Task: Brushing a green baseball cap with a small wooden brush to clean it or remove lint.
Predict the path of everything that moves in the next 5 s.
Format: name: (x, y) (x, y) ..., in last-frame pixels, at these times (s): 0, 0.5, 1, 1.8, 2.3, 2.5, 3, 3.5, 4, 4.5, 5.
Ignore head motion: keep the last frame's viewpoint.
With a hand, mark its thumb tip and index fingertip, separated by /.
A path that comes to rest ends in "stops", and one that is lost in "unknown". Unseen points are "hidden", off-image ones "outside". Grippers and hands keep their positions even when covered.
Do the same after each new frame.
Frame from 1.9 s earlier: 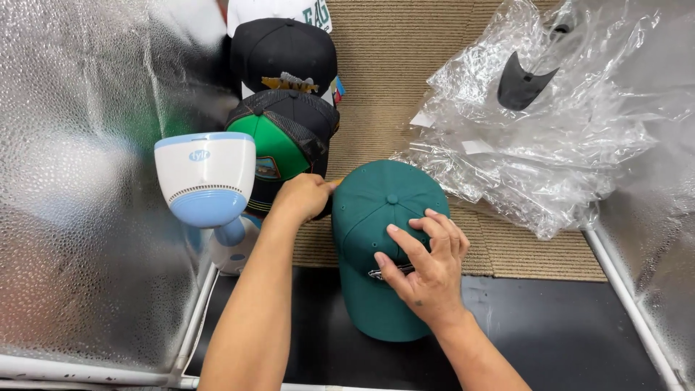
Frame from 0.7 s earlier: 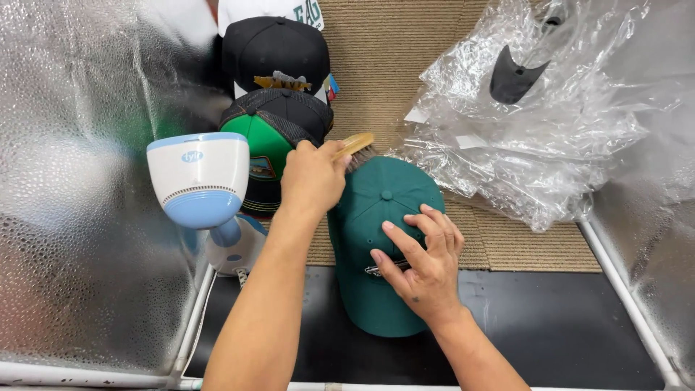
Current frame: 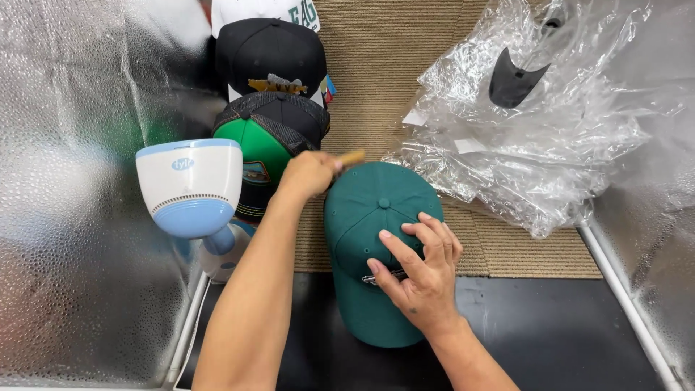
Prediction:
small wooden brush: (343, 161) (362, 162) (347, 166) (299, 229) (308, 242) (315, 234) (314, 222) (359, 211) (408, 196) (345, 169) (356, 162)
left hand: (338, 163)/(338, 166) (361, 161)/(356, 161) (344, 182)/(341, 170) (300, 248)/(284, 227) (310, 258)/(295, 237) (321, 249)/(307, 231) (318, 235)/(304, 217) (366, 244)/(356, 217) (397, 218)/(409, 197) (350, 167)/(332, 180) (353, 159)/(340, 174)
right hand: (372, 259)/(383, 236) (373, 261)/(384, 238) (375, 256)/(385, 231) (392, 226)/(400, 226) (394, 190)/(396, 174) (397, 189)/(395, 174) (400, 187)/(394, 173) (401, 246)/(410, 225) (385, 261)/(397, 236) stops

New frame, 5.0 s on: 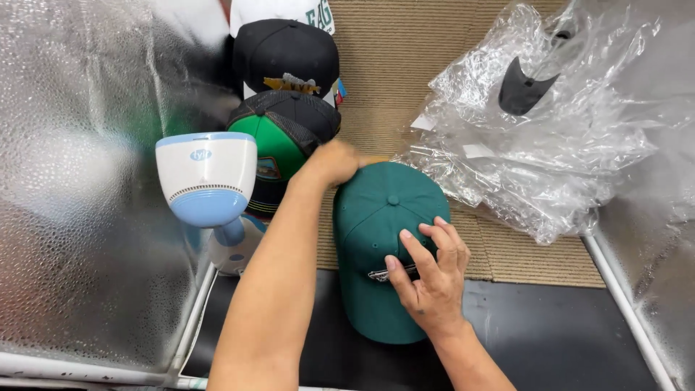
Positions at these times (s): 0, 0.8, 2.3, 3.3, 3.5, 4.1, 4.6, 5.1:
small wooden brush: (365, 162) (413, 177) (395, 156) (432, 201) (451, 252) (425, 225) (445, 176) (444, 179)
left hand: (362, 159)/(349, 173) (364, 192)/(343, 159) (358, 204)/(336, 186) (380, 161)/(382, 159) (379, 161)/(381, 159) (378, 159)/(380, 158) stops
right hand: (392, 257)/(402, 237) (423, 195)/(429, 172) (403, 159)/(395, 145) (449, 211)/(446, 183) (455, 247)/(456, 235) (436, 238)/(442, 208) (450, 189)/(458, 173) (448, 176)/(447, 180)

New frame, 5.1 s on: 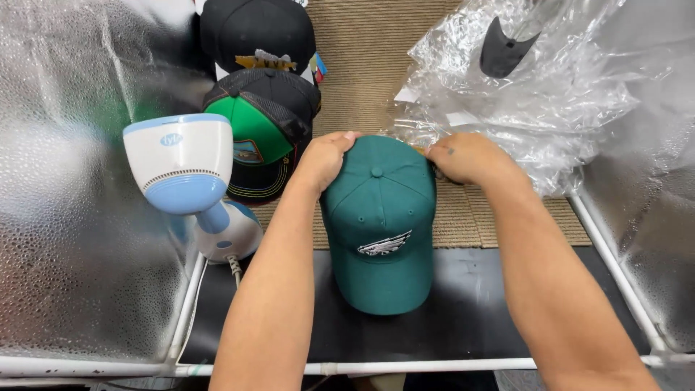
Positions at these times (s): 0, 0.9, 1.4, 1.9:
small wooden brush: (428, 153) (443, 180) (396, 156) (448, 198)
right hand: (431, 149)/(431, 155) (453, 185)/(457, 166) (410, 168)/(414, 155) (454, 192)/(451, 191)

